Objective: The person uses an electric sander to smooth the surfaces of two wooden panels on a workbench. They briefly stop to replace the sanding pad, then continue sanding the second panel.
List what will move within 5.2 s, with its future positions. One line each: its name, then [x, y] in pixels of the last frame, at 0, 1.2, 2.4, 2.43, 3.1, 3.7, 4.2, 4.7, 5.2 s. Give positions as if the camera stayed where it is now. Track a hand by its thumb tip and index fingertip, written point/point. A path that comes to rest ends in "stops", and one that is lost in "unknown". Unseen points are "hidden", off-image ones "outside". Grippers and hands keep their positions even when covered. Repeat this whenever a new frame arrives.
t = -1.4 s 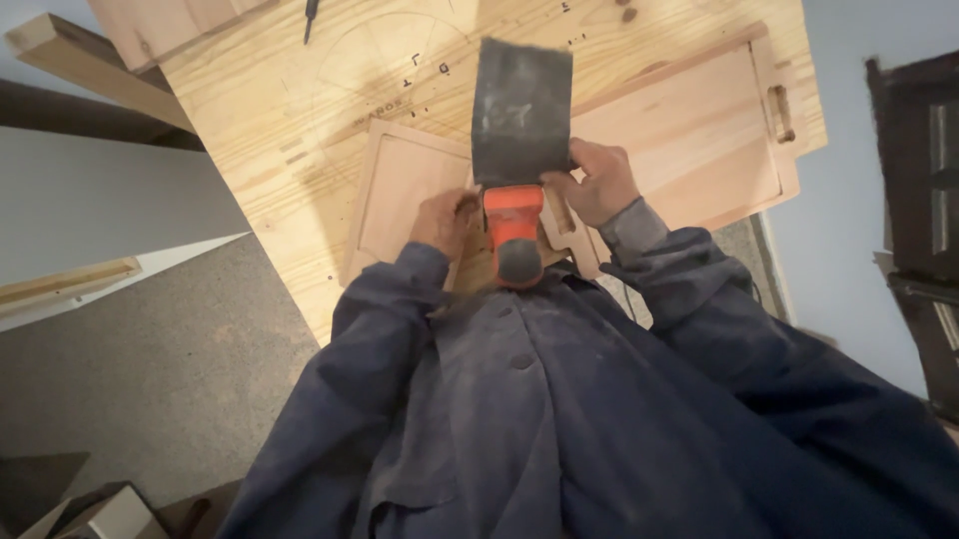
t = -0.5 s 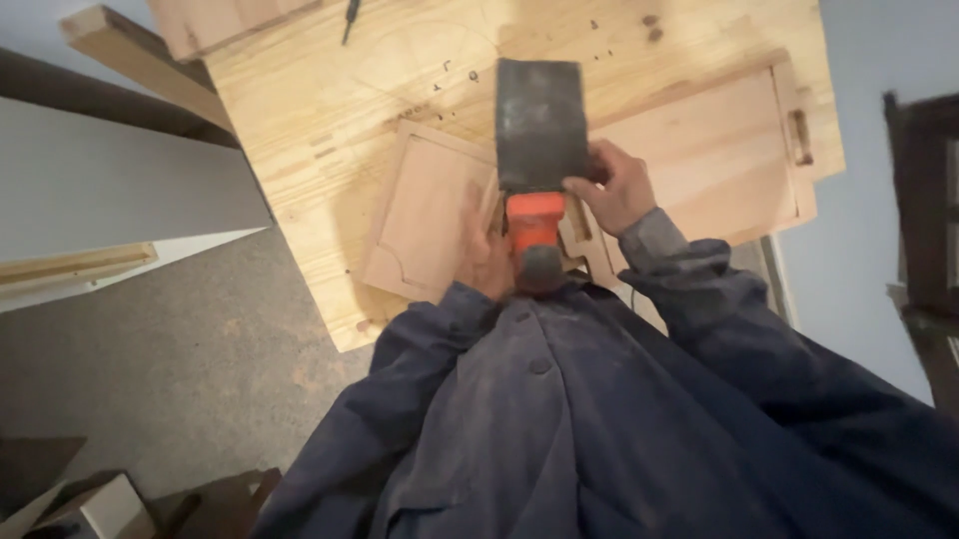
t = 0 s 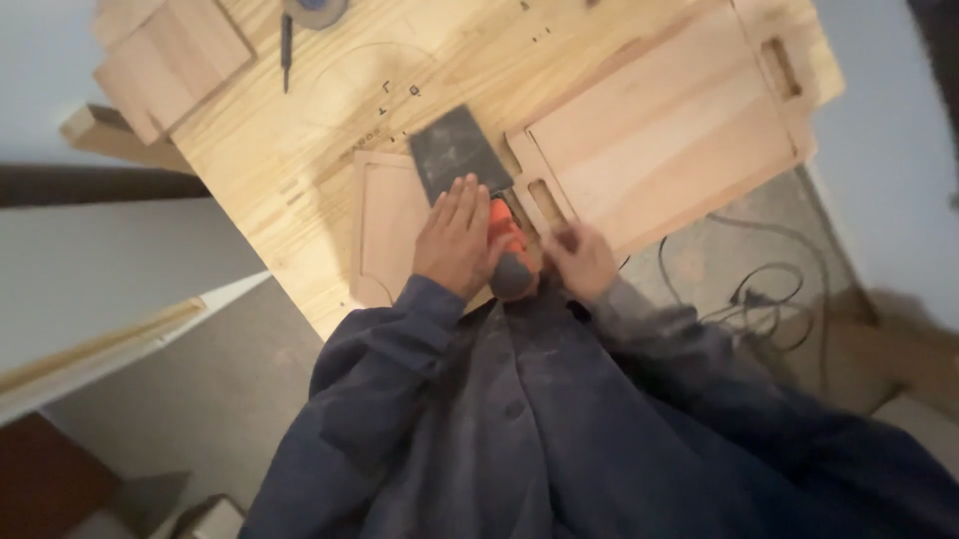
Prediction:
orange electric sander: [509, 247] [513, 275] [530, 270] [531, 274] [525, 271] stops
dark sandpaper sheet: [457, 150] [493, 242] [494, 225] [498, 228] [501, 229] [519, 223] stops
left hand: [514, 236]/[485, 190] [508, 242]/[509, 233] [500, 268]/[500, 268] [500, 272]/[499, 272] [482, 203]/[489, 195] [509, 225]/[513, 219] [517, 231]/[517, 222] [515, 230]/[510, 222] [520, 222]/[515, 216]
right hand: [539, 238]/[549, 231] [496, 312]/[536, 282] [527, 228]/[517, 214] [526, 228]/[517, 214] [529, 230]/[522, 218] [533, 216]/[524, 211] [532, 224]/[528, 216] [544, 223]/[524, 220] [533, 218]/[526, 217]

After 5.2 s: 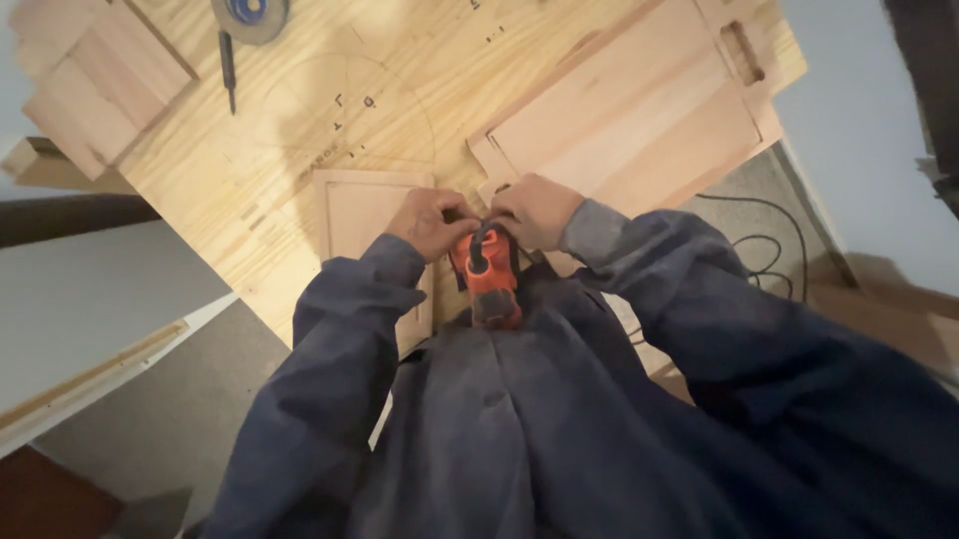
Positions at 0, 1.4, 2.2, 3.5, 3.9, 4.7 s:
orange electric sander: [489, 274] [491, 281] [502, 306] [508, 285] [525, 264] [551, 301]
dark sandpaper sheet: [484, 222] [471, 236] [484, 262] [477, 245] [489, 231] hidden
left hand: [481, 226]/[475, 220] [455, 238]/[457, 229] [466, 264]/[475, 263] [473, 286]/[479, 288] [500, 279]/[490, 254] [582, 335]/[592, 315]
right hand: [495, 220]/[488, 219] [480, 242]/[480, 224] [501, 269]/[492, 244] [497, 251]/[492, 259] [520, 230]/[506, 230] [585, 360]/[592, 292]

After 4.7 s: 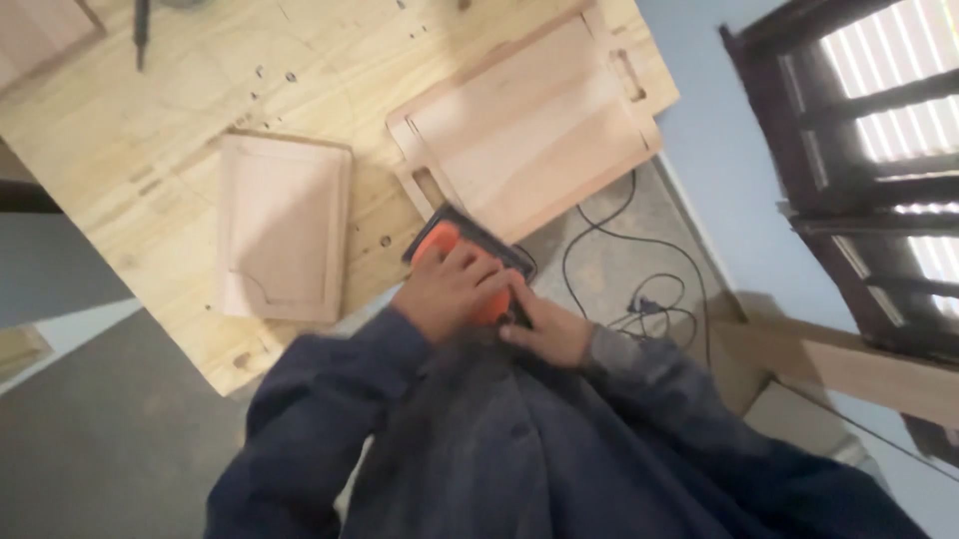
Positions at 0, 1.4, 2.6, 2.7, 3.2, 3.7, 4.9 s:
orange electric sander: [469, 269] [612, 41] [589, 3] outside outside [601, 22] [677, 65]
left hand: [496, 299]/[505, 276] [506, 263]/[455, 214] [511, 262]/[454, 216] [510, 258]/[459, 220] [513, 261]/[452, 220] [513, 260]/[453, 223] [512, 255]/[455, 214]
right hand: [501, 333]/[510, 272] [606, 47]/outside outside outside outside [604, 19]/outside [676, 85]/[679, 27]

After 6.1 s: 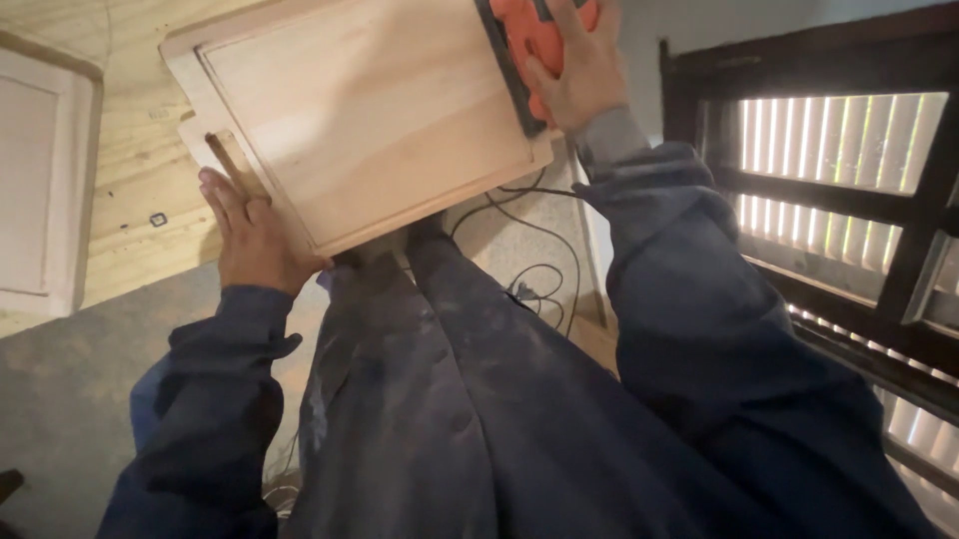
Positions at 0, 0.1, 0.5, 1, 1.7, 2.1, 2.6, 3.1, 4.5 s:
orange electric sander: [530, 45] [538, 51] [538, 39] [493, 0] [551, 103] [549, 104] [377, 140] [290, 181] [291, 183]
large wooden cutting board with handle slots: [367, 108] [368, 109] [369, 105] [367, 106] [381, 120] [383, 119] [374, 118] [374, 119] [375, 130]
left hand: [333, 264]/[244, 190] [336, 263]/[247, 187] [335, 266]/[241, 183] [340, 257]/[267, 198] [361, 242]/[275, 183] [359, 237]/[283, 173] [317, 243]/[233, 171] [271, 222]/[249, 184] [256, 212]/[257, 184]
right hand: [529, 55]/outside [538, 66]/outside [538, 56]/outside outside [538, 104]/[563, 46] [546, 107]/[565, 49] [408, 183]/[372, 96] [309, 215]/[284, 139] [309, 194]/[277, 136]

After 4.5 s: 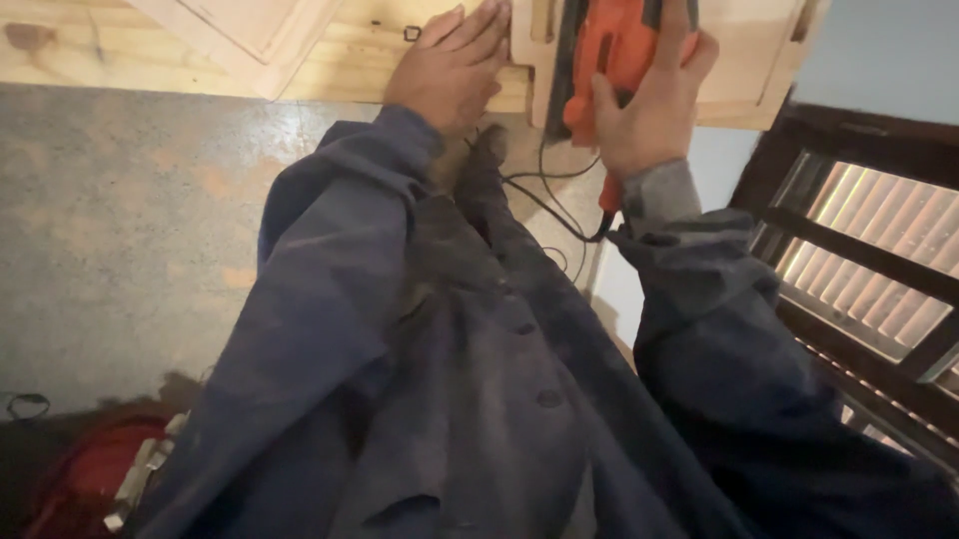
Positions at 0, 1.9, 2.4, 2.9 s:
orange electric sander: [614, 54] [553, 39] [572, 57] [572, 45]
large wooden cutting board with handle slots: [697, 37] [755, 115] stops
left hand: [497, 73]/[516, 41] [564, 47]/[532, 3] [571, 75]/[566, 23] [576, 84]/outside

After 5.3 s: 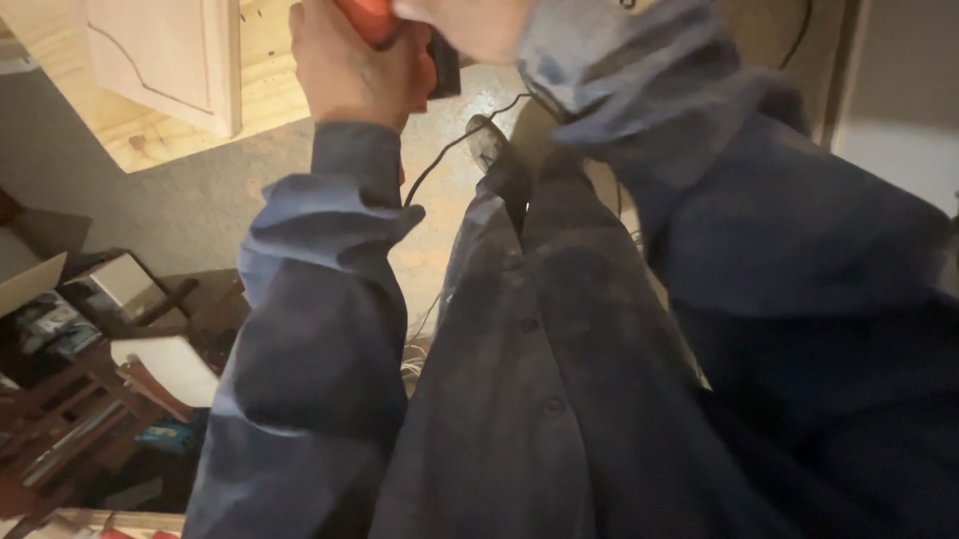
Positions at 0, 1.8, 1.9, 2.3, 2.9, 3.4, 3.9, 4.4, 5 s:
orange electric sander: [393, 27] outside outside outside outside outside outside outside outside
left hand: [405, 29]/[366, 21] [446, 68]/outside [429, 47]/outside outside outside outside outside outside outside

